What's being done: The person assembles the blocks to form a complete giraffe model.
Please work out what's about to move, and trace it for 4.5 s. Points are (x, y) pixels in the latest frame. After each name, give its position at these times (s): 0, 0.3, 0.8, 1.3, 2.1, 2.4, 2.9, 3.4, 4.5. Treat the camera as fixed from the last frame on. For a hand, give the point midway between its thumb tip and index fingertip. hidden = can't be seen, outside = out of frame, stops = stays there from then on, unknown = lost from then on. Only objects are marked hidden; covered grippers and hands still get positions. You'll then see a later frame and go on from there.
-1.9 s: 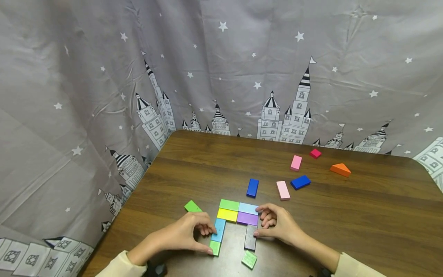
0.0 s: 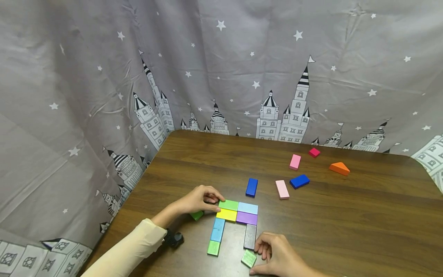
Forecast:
green rectangular block: (196, 214) (196, 214) (196, 214) (196, 214) (196, 214) (196, 214) (193, 210) (195, 210) (206, 205)
left hand: (214, 205) (214, 205) (214, 205) (214, 205) (200, 199) (190, 205) (186, 210) (187, 210) (196, 206)
right hand: (244, 261) (244, 259) (244, 259) (244, 258) (247, 223) (245, 220) stops

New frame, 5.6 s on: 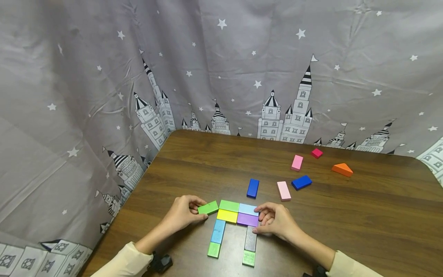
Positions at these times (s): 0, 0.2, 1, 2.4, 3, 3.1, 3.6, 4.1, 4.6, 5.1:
dark blue rectangular block: (253, 189) (253, 189) (253, 189) (252, 188) (257, 186) (260, 188) (266, 206) stops
left hand: (199, 210) (199, 210) (207, 205) (215, 208) stops
right hand: (246, 220) (246, 221) (253, 208) (245, 188) (250, 187) (253, 188) (259, 206) (259, 209) (259, 210) (270, 192)

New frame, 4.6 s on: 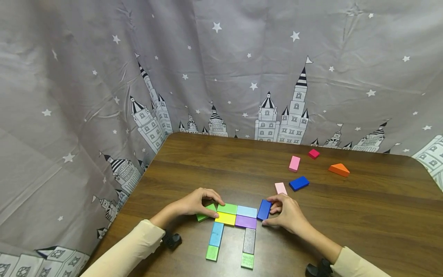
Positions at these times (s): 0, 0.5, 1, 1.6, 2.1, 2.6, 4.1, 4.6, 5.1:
pale pink rectangular block: (281, 189) (281, 189) (281, 192) (279, 192) (275, 189) (271, 189) (270, 192) stops
right hand: (256, 211) (267, 194) (272, 191) (272, 193) (267, 191) (263, 190) (262, 191) (278, 178) (289, 178)

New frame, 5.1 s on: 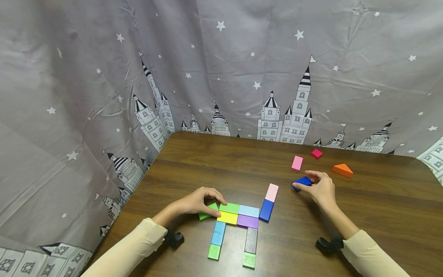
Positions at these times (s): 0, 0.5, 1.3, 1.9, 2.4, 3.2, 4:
dark blue rectangular block: (302, 183) (302, 183) (296, 181) (284, 178) (281, 177) (277, 176) (275, 177)
right hand: (291, 178) (292, 183) (287, 181) (276, 178) (273, 177) (269, 174) (267, 175)

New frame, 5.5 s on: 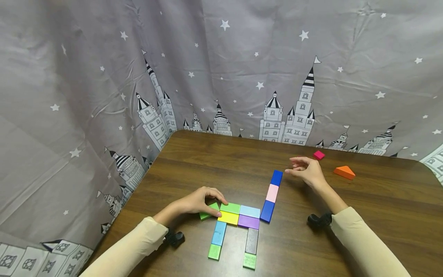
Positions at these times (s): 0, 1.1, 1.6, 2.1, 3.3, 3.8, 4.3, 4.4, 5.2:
bright pink rectangular block: hidden (298, 164) (296, 163) (287, 162) (281, 163) stops
right hand: (280, 165) (291, 165) (289, 164) (280, 163) (274, 162) (274, 163) (274, 163) (274, 164) (288, 153)

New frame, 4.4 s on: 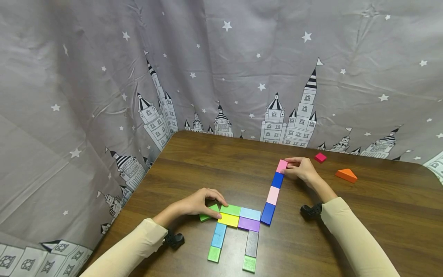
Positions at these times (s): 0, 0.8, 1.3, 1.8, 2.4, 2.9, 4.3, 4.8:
small red square block: (320, 158) (320, 158) (320, 158) (321, 157) (320, 157) (315, 154) (288, 156) (287, 157)
right hand: (275, 165) (289, 155) (308, 152) (313, 157) (312, 159) (307, 156) (281, 157) (281, 157)

